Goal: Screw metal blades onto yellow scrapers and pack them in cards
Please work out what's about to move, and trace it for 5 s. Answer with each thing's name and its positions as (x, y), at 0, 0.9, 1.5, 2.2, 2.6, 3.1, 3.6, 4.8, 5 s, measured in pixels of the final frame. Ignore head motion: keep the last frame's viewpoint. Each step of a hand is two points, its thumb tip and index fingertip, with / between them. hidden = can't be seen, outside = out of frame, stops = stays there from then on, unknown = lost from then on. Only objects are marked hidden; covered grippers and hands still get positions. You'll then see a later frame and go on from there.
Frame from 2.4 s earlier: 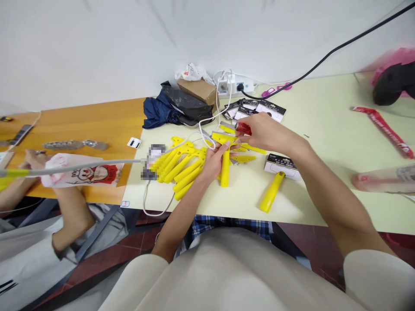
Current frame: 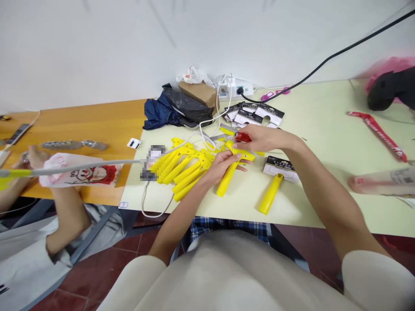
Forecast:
yellow plastic scraper: (231, 170) (245, 148) (236, 148) (220, 142) (221, 144) (221, 145) (222, 147) (234, 154) (232, 154)
red-handled screwdriver: (244, 136) (262, 122) (250, 143) (241, 158) (239, 158) (238, 157) (261, 128) (258, 132) (257, 131)
left hand: (243, 155)/(245, 156) (238, 158)/(258, 142) (242, 142)/(237, 128) (221, 134)/(217, 124) (222, 134)/(219, 123) (223, 136)/(220, 123) (223, 138)/(221, 126) (237, 146)/(236, 135) (237, 147)/(236, 137)
right hand: (237, 148)/(249, 143) (248, 133)/(268, 129) unknown

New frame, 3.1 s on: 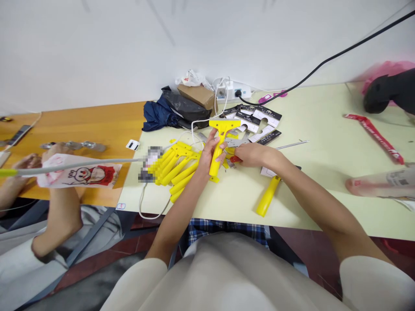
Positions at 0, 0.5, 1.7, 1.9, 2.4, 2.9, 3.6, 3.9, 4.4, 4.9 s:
yellow plastic scraper: (219, 146) (219, 148) (231, 156) (230, 155) (231, 156) (230, 154) (230, 154) (228, 153) (233, 157) (232, 158)
red-handled screwdriver: (236, 158) (258, 130) (255, 134) (253, 133) (255, 133) (255, 134) (253, 132) (261, 122) (353, 86) (330, 92)
left hand: (220, 138)/(218, 124) (221, 139)/(219, 128) (234, 148)/(234, 137) (234, 148)/(234, 138) (234, 148)/(233, 139) (235, 147)/(232, 140) (234, 147)/(230, 139) (230, 145)/(227, 137) (237, 149)/(234, 142) (236, 149)/(234, 141)
right hand: (240, 162)/(241, 163) (247, 135)/(257, 137) (249, 138)/(254, 139) (246, 139)/(254, 139) (254, 135)/(255, 140) (253, 136)/(254, 140) (251, 135)/(252, 140) (253, 124)/(253, 129) (376, 19)/(325, 97) (328, 46)/(305, 103)

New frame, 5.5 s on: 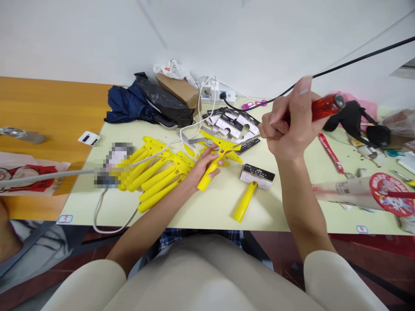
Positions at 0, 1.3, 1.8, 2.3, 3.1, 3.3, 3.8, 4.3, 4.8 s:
red-handled screwdriver: (302, 115) (250, 105) (247, 105) (251, 103) (253, 98) (241, 108) (245, 101) (243, 104) (250, 99)
left hand: (221, 155)/(217, 146) (216, 153)/(212, 144) (213, 152)/(210, 143) stops
right hand: (294, 73)/(281, 121) (254, 100)/(239, 57) (245, 108)/(241, 56) (243, 104)/(240, 63) (242, 106)/(246, 47) (236, 111)/(230, 65) (233, 109)/(231, 58) (233, 112)/(233, 62) (230, 109)/(237, 65)

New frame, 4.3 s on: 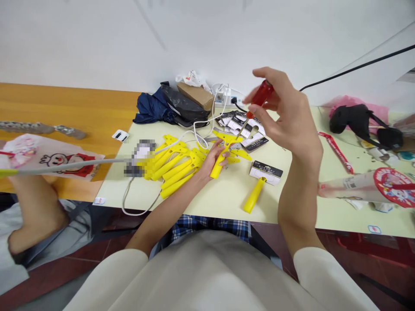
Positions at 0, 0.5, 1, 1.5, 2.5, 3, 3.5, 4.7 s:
yellow plastic scraper: (222, 155) (221, 155) (221, 155) (219, 153) (217, 163) (251, 130) (250, 150) (241, 146)
red-handled screwdriver: (257, 103) (262, 99) (258, 100) (260, 100) (254, 130) (338, 102) (295, 116) (270, 122)
left hand: (226, 148)/(222, 141) (226, 147)/(222, 140) (225, 148)/(222, 140) (224, 147)/(221, 139) (220, 159)/(214, 147) (174, 179)/(177, 175) (191, 181)/(190, 171) (231, 136)/(226, 134)
right hand: (249, 109)/(250, 73) (246, 107)/(252, 76) (250, 108)/(250, 71) (251, 108)/(251, 73) (231, 144)/(259, 139) (297, 97)/(290, 109) (265, 123)/(292, 132) (254, 132)/(269, 133)

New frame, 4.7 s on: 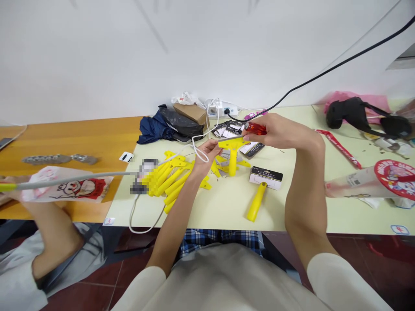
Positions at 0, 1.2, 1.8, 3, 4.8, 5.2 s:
yellow plastic scraper: (233, 155) (228, 164) (228, 161) (221, 166) (219, 173) (224, 176)
red-handled screwdriver: (256, 129) (248, 131) (247, 130) (232, 136) (276, 122) (249, 124)
left hand: (224, 146)/(220, 145) (213, 142)/(218, 150) (215, 142)/(216, 148) (213, 146)/(214, 152) (218, 150)/(218, 158) (222, 154)/(224, 159)
right hand: (243, 140)/(258, 139) (237, 143)/(253, 140) (237, 140)/(251, 138) (230, 145)/(239, 141) (256, 72)/(258, 132) (254, 86)/(242, 133)

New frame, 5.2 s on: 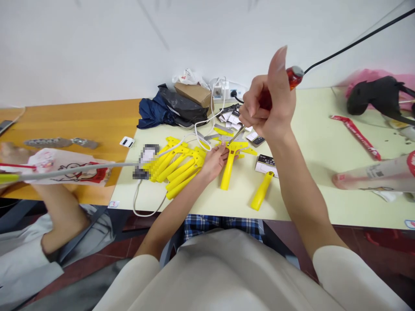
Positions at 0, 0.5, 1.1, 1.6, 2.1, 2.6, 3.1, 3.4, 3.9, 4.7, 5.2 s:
red-handled screwdriver: (269, 97) (255, 101) (251, 104) (238, 98) (244, 101) (246, 100) (248, 100) (246, 101) (243, 105) (225, 114) (224, 104)
left hand: (228, 140)/(230, 146) (228, 140)/(227, 148) (230, 144)/(229, 146) (228, 143)/(227, 146) (228, 143)/(226, 146) (226, 144)/(228, 145) (226, 144)/(226, 145) (227, 145)/(226, 147) (228, 145)/(225, 147) (223, 144)/(223, 144) (223, 143)/(220, 142)
right hand: (289, 28)/(257, 111) (246, 59)/(244, 115) (251, 63)/(240, 118) (220, 84)/(229, 105) (221, 78)/(240, 106) (228, 78)/(241, 106) (232, 82)/(239, 107) (230, 83)/(238, 108) (224, 83)/(237, 112) (202, 111)/(218, 112) (203, 118)/(211, 68)

